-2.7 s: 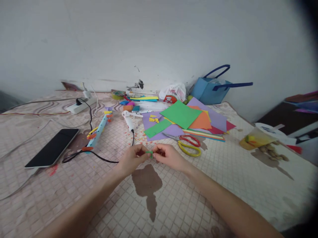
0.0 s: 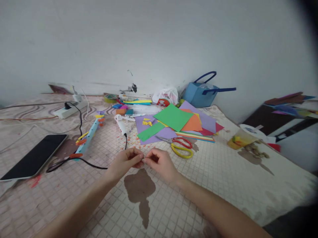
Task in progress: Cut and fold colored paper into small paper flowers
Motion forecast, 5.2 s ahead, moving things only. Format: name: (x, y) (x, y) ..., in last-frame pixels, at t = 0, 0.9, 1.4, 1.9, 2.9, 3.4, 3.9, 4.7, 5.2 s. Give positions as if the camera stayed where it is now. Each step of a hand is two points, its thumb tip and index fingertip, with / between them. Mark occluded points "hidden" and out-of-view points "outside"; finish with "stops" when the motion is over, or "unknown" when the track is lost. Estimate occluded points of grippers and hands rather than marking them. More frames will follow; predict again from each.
right hand: (144, 159)/(148, 162) (147, 155)/(149, 156) (152, 156)/(148, 155) (150, 157)/(148, 155) (147, 156)/(149, 157) stops

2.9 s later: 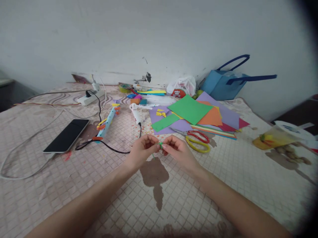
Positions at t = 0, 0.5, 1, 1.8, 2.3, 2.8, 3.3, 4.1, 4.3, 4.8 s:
left hand: (162, 146)/(157, 143) (162, 148)/(158, 142) (162, 148)/(159, 143) (163, 149)/(160, 143) (163, 147)/(160, 150) (159, 140)/(162, 148) (164, 148)/(160, 153) (165, 151)/(162, 156) (165, 152)/(162, 157) (166, 155)/(162, 158)
right hand: (162, 145)/(164, 147) (164, 143)/(164, 147) (162, 145)/(164, 147) (163, 147)/(165, 148) (164, 146)/(166, 147) (165, 145)/(167, 147) (164, 144)/(166, 148) (168, 138)/(165, 147) (165, 143)/(166, 149) (163, 146)/(167, 150)

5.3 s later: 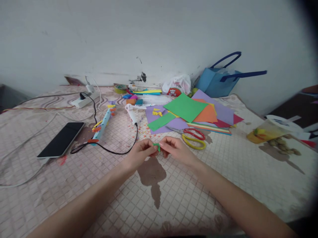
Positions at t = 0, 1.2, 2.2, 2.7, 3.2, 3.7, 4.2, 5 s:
left hand: (160, 147)/(155, 152) (157, 143)/(155, 146) (158, 145)/(156, 145) (157, 144)/(155, 144) (157, 145)/(156, 145) (158, 143)/(155, 148) (154, 141)/(152, 144) (153, 142)/(156, 143)

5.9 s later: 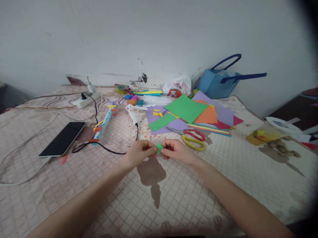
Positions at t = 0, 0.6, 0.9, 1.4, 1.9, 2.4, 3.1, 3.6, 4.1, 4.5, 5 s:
small green paper piece: (159, 148) (156, 144) (156, 143) (155, 142) (158, 146) (157, 145) (150, 136) (142, 129) stops
red and yellow scissors: (184, 135) (185, 134) (185, 134) (191, 124) (173, 134) (174, 131) (169, 139) (159, 146) (157, 147) stops
left hand: (159, 149)/(156, 151) (156, 144)/(153, 148) (156, 144)/(153, 148) (156, 143)/(153, 146) (160, 147)/(156, 150) (157, 145)/(154, 148) (150, 136)/(148, 140) (142, 128)/(141, 133) stops
right hand: (160, 150)/(163, 152) (189, 141)/(192, 134) (189, 141)/(192, 135) (185, 135)/(187, 131) (160, 145)/(164, 144) (161, 143)/(164, 143) (162, 147)/(162, 148) (157, 155)/(157, 159) (154, 156)/(157, 160) stops

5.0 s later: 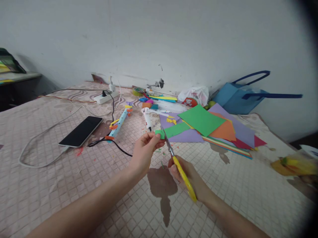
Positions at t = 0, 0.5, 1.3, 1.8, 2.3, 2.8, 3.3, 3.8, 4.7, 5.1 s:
right hand: (168, 165)/(170, 170) (168, 164)/(172, 171) (168, 164)/(175, 172) (168, 164)/(175, 172) (168, 165)/(177, 172) (168, 166)/(177, 172) (169, 167)/(178, 173) stops

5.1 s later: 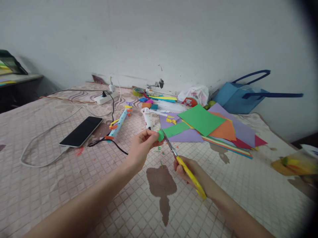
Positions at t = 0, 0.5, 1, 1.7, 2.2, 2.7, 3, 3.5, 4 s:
small green paper piece: (160, 136) (161, 136) (161, 136) (169, 148) (174, 154) (177, 162) (175, 156) (176, 162) (163, 136)
red and yellow scissors: (177, 157) (178, 157) (178, 158) (189, 149) (189, 150) (188, 148) (190, 147) (189, 149) (178, 155)
left hand: (160, 134)/(158, 137) (160, 134)/(158, 138) (159, 134)/(158, 138) (169, 144)/(166, 149) (175, 152)/(172, 156) (178, 163)/(181, 157) (175, 155)/(172, 157) (179, 161)/(175, 164) (165, 138)/(160, 141)
right hand: (172, 165)/(179, 173) (173, 164)/(181, 172) (172, 165)/(180, 173) (176, 158)/(175, 159) (175, 160)/(179, 163) (179, 163)/(182, 168) (183, 152)/(185, 169) (176, 161)/(179, 165) (174, 163)/(173, 169)

